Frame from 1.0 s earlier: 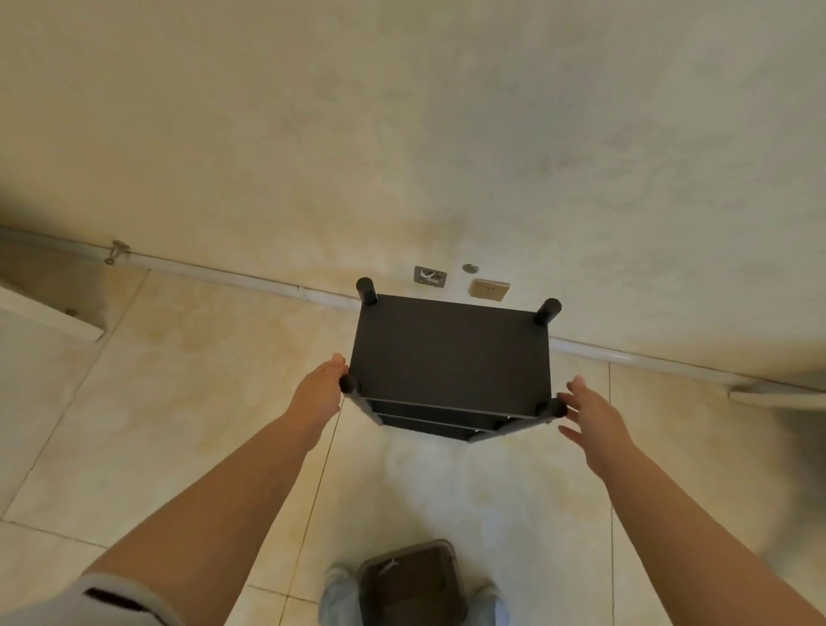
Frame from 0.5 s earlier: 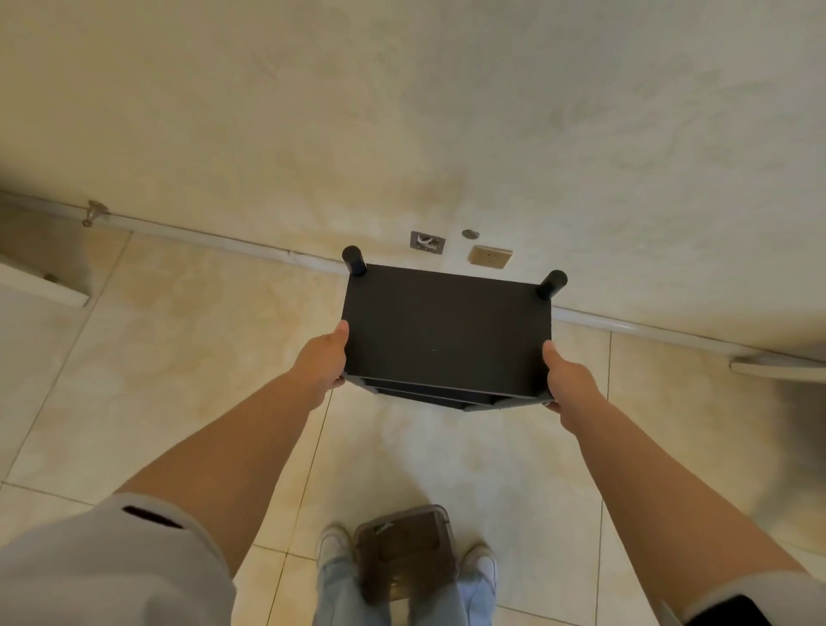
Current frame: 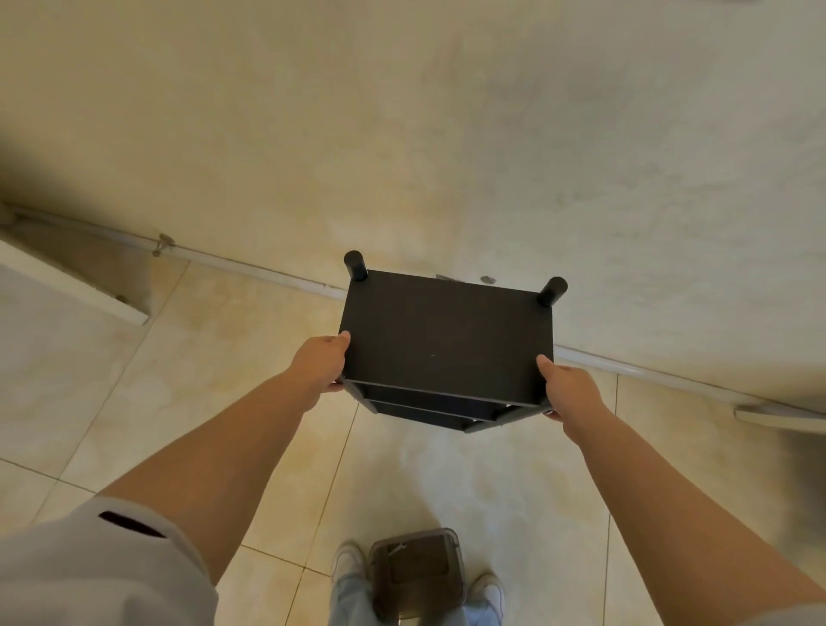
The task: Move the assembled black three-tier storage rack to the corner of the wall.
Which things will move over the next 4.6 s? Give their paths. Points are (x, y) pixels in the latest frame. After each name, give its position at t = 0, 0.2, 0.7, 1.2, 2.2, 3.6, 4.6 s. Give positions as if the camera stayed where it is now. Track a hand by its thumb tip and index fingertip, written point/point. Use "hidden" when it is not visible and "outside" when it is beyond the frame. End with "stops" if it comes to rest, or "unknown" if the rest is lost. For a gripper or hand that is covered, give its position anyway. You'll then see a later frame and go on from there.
black three-tier storage rack: (447, 346) (427, 339) (264, 333) (159, 329) (67, 198) (98, 178) (78, 176)
left hand: (342, 329)/(347, 343) (298, 328)/(305, 336) (80, 324)/(101, 339) outside outside (12, 177)/(36, 179) outside/(18, 180)
right hand: (542, 354)/(533, 379) (538, 346)/(538, 369) (411, 347)/(416, 374) (313, 356)/(318, 376) (171, 227)/(160, 239) (141, 208)/(163, 213) (122, 195)/(136, 199)

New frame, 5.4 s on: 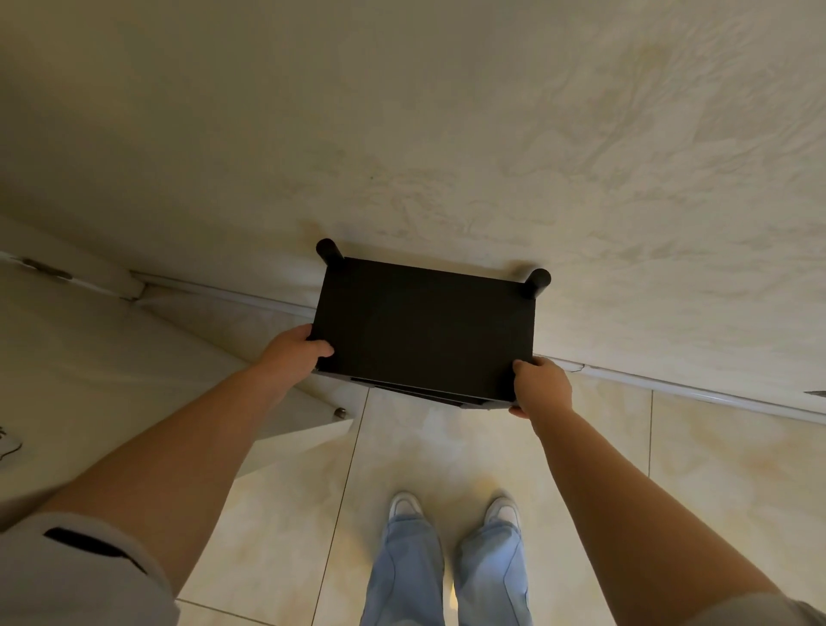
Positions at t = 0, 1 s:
black three-tier storage rack: (425, 332) (424, 419)
left hand: (330, 349)/(333, 334) (360, 451)/(337, 363)
right hand: (518, 362)/(518, 360) (556, 541)/(568, 468)

